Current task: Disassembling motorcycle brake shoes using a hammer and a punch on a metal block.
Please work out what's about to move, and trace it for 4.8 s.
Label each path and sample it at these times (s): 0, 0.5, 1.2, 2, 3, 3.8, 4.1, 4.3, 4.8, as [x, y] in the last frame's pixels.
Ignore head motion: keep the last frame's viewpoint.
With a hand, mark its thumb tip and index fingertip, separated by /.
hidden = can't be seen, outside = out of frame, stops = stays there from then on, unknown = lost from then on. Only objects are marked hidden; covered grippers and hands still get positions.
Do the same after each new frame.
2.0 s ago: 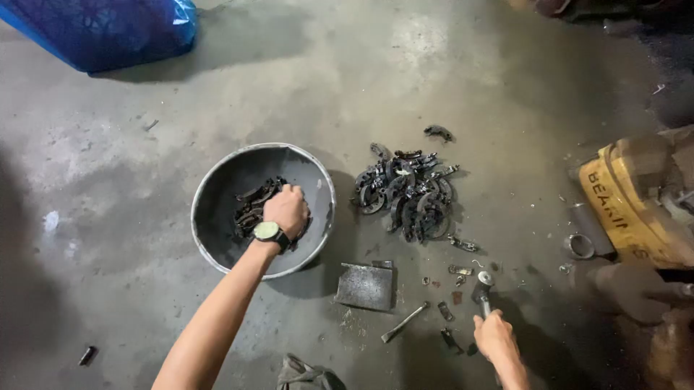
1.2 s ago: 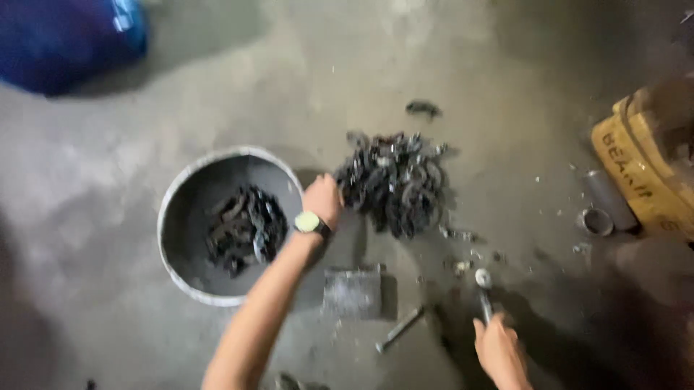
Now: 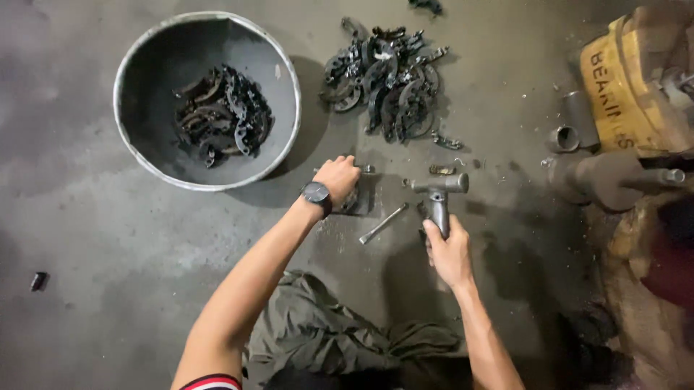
steel T-shaped hammer: [438, 204] [413, 199] [435, 198] [488, 221] [479, 220] [434, 211] [428, 210] [431, 212] [427, 218]
dark curved brake shoe: [349, 195] [354, 195] [355, 198] [366, 135] [243, 110] hidden hidden hidden hidden
dark curved brake shoe: hidden hidden hidden hidden hidden [373, 116] [384, 142] [366, 145] hidden
left hand: [350, 181]/[350, 178] [360, 207]/[354, 193] [354, 221]/[352, 205] [374, 138]/[368, 128] [237, 127]/[231, 112] [380, 129]/[371, 119] [379, 147]/[382, 131] [352, 159]/[354, 139] [319, 86]/[318, 53]
right hand: [426, 224]/[431, 231] [400, 215]/[415, 204] [419, 211]/[426, 212] [473, 224]/[474, 236] [465, 228]/[476, 235] [426, 224]/[430, 223] [420, 227]/[425, 236] [421, 232]/[426, 241] [417, 236]/[422, 244]

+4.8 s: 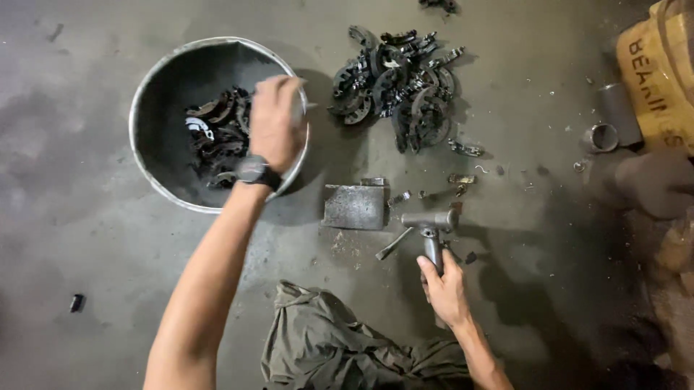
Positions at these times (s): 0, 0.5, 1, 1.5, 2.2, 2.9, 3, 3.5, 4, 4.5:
steel T-shaped hammer: [432, 239] [436, 236] [435, 235] [418, 245] [427, 240] [426, 248] [422, 247] [420, 240] [435, 233] [445, 240]
dark curved brake shoe: [359, 110] [360, 107] [360, 160] [255, 162] hidden hidden hidden hidden hidden hidden
dark curved brake shoe: hidden hidden [346, 105] [346, 105] [349, 106] [281, 149] [249, 123] hidden hidden hidden
dark curved brake shoe: hidden hidden hidden hidden hidden hidden hidden hidden [372, 98] [354, 203]
left hand: [304, 116]/[299, 84] [353, 128]/[353, 116] [350, 173]/[353, 161] [260, 182]/[236, 146] [347, 130]/[344, 125] [277, 152]/[282, 150] [241, 131]/[246, 125] [334, 110]/[333, 102] [379, 94]/[367, 94] [343, 222]/[344, 173]
right hand: [421, 260]/[427, 268] [426, 253]/[429, 260] [425, 257]/[430, 266] [410, 269]/[413, 271] [418, 259]/[424, 268] [417, 273]/[420, 275] [414, 273]/[418, 277] [413, 264]/[419, 271] [427, 254]/[429, 261] [433, 263]/[436, 270]

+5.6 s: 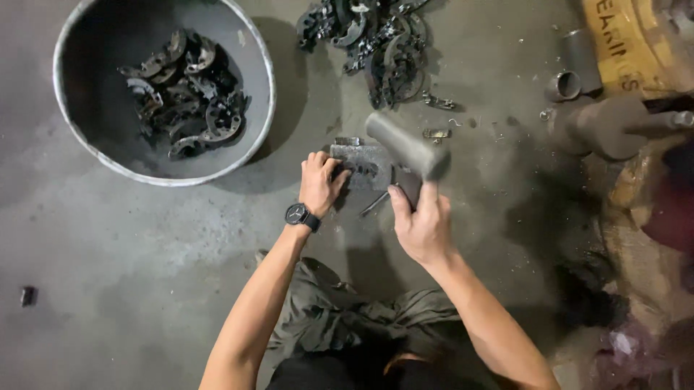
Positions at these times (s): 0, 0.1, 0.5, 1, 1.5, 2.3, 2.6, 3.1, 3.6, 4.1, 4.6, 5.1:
steel T-shaped hammer: [408, 168] [393, 180] [420, 183] [403, 187] [452, 172] [433, 173] [432, 171] [432, 176] [428, 175] [427, 174] [430, 176] [423, 187]
dark curved brake shoe: [358, 168] [355, 171] [358, 172] [359, 172] [301, 167] hidden hidden hidden hidden hidden hidden hidden
dark curved brake shoe: hidden hidden hidden hidden hidden [366, 79] [362, 81] [219, 98] [164, 116] stops
dark curved brake shoe: hidden hidden hidden hidden hidden hidden hidden hidden hidden [400, 38] [374, 81] [181, 43]
left hand: [346, 174]/[339, 163] [347, 175]/[340, 166] [347, 177]/[340, 168] [349, 177]/[338, 169] [303, 174]/[287, 169] [389, 71]/[371, 76] [378, 73]/[365, 74] [231, 108]/[214, 103] [327, 92]/[309, 74] [406, 45]/[393, 39] [369, 93]/[368, 74] [183, 58]/[164, 35]
right hand: [393, 186]/[417, 157] [381, 193]/[387, 187] [394, 197]/[397, 203] [393, 202]/[396, 195] [440, 190]/[442, 198] [425, 194]/[425, 200] [423, 193]/[424, 199] [421, 199]/[425, 207] [419, 198]/[424, 206] [420, 195]/[422, 199] [420, 203]/[423, 208] [412, 213]/[417, 219]

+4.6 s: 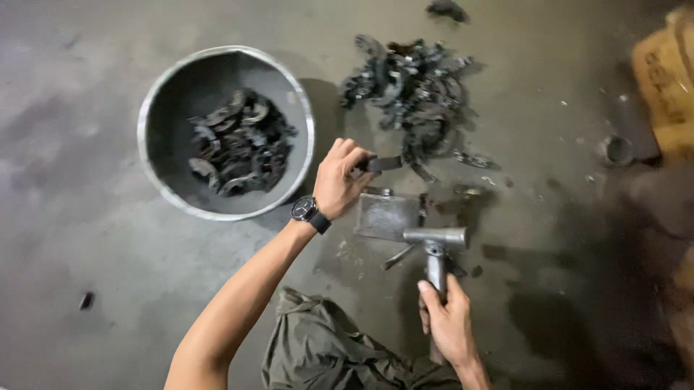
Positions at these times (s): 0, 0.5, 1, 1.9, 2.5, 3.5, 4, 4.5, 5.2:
steel T-shaped hammer: [436, 259] [427, 270] [463, 262] [473, 262] [427, 250] [416, 235] [415, 242] [432, 243] [419, 232]
rectangular metal block: [388, 217] [388, 217] [388, 217] [388, 217] [388, 217] [388, 217] [388, 217] [388, 217] [350, 216]
dark curved brake shoe: [377, 165] [221, 123] hidden hidden hidden hidden hidden hidden hidden
curved brake shoe with grey side: hidden hidden [426, 160] [417, 193] [386, 233] [380, 230] [372, 217] [373, 224] [336, 218]
left hand: [372, 175]/[371, 159] [220, 134]/[207, 118] [413, 169]/[427, 157] [396, 204]/[402, 210] [369, 238]/[367, 217] [369, 239]/[363, 233] [373, 247]/[371, 234] [358, 247]/[359, 191] [344, 249]/[327, 196]
right hand: [422, 286]/[425, 292] [412, 296]/[418, 303] [444, 282]/[448, 290] [451, 281]/[456, 291] [419, 274]/[427, 276] [410, 254]/[419, 253] [407, 263]/[413, 272] [419, 264]/[423, 272] [416, 246]/[424, 252]

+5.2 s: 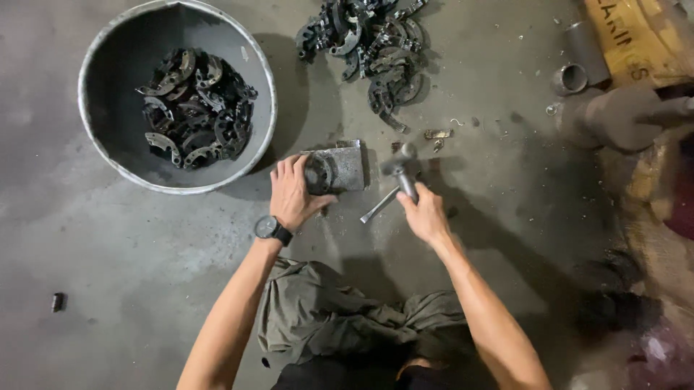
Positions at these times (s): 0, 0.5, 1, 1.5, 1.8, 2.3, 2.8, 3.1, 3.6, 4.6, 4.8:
steel T-shaped hammer: [404, 178] [466, 184] [426, 180] [450, 182] [425, 191] [412, 190] [448, 185] [453, 185] [467, 177] [474, 179] [454, 176]
steel punch: [381, 205] [381, 205] [392, 195] [392, 201] [357, 185] [378, 154] [390, 156] [390, 159] [395, 162] [396, 166] [387, 165]
curved brake shoe with grey side: [321, 173] [348, 170] [382, 175] stops
left hand: [333, 204]/[308, 151] [349, 187]/[340, 181] [378, 202]/[378, 188] [392, 208]/[391, 198] [361, 193]/[356, 182] [379, 152]/[384, 149] [393, 163]/[394, 155] [394, 164]/[400, 157] [398, 165]/[406, 159] [398, 169]/[405, 165] [388, 171]/[395, 168]
right hand: [402, 191]/[411, 196] [454, 195]/[456, 204] [417, 199]/[421, 206] [438, 197]/[440, 207] [418, 204]/[422, 211] [406, 206]/[407, 208] [436, 205]/[438, 212] [441, 205]/[440, 210] [452, 204]/[456, 194] [456, 202]/[492, 175] [445, 201]/[467, 164]

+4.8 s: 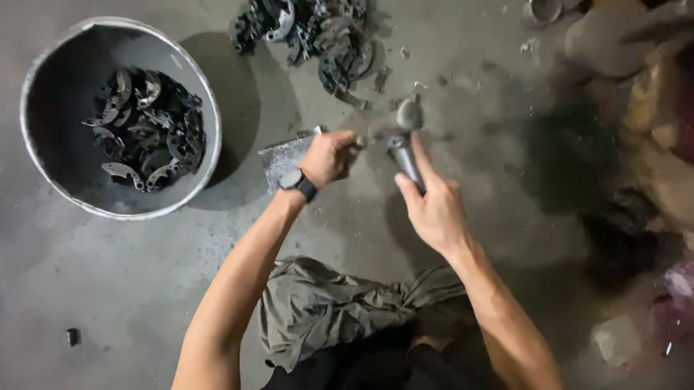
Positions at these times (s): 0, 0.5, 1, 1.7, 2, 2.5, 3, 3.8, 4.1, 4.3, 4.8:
steel T-shaped hammer: [403, 149] [408, 159] [402, 158] [399, 155] [395, 119] [371, 137] [406, 159] stops
steel punch: [351, 147] [339, 140] [340, 139] [339, 139] [343, 131] [336, 139] [340, 154] [343, 137] [342, 144] [344, 149] [350, 154]
curved brake shoe with grey side: [337, 162] [337, 162] [337, 162] [337, 162] [337, 162] [337, 162] [348, 175] [338, 170] [338, 170] [338, 170] hidden
left hand: [346, 155]/[352, 150] [332, 142]/[340, 133] [334, 144]/[342, 133] [339, 142]/[343, 130] [339, 142]/[343, 130] [336, 146]/[344, 133] [341, 161]/[339, 150] [340, 149]/[337, 141] [345, 150]/[346, 140] [345, 156]/[345, 150] [349, 160]/[352, 151]
right hand: [399, 179]/[416, 133] [402, 191]/[421, 147] [396, 190]/[416, 148] [394, 189]/[412, 147] [389, 155]/[406, 106] [376, 160]/[390, 114] [401, 189]/[415, 149] stops

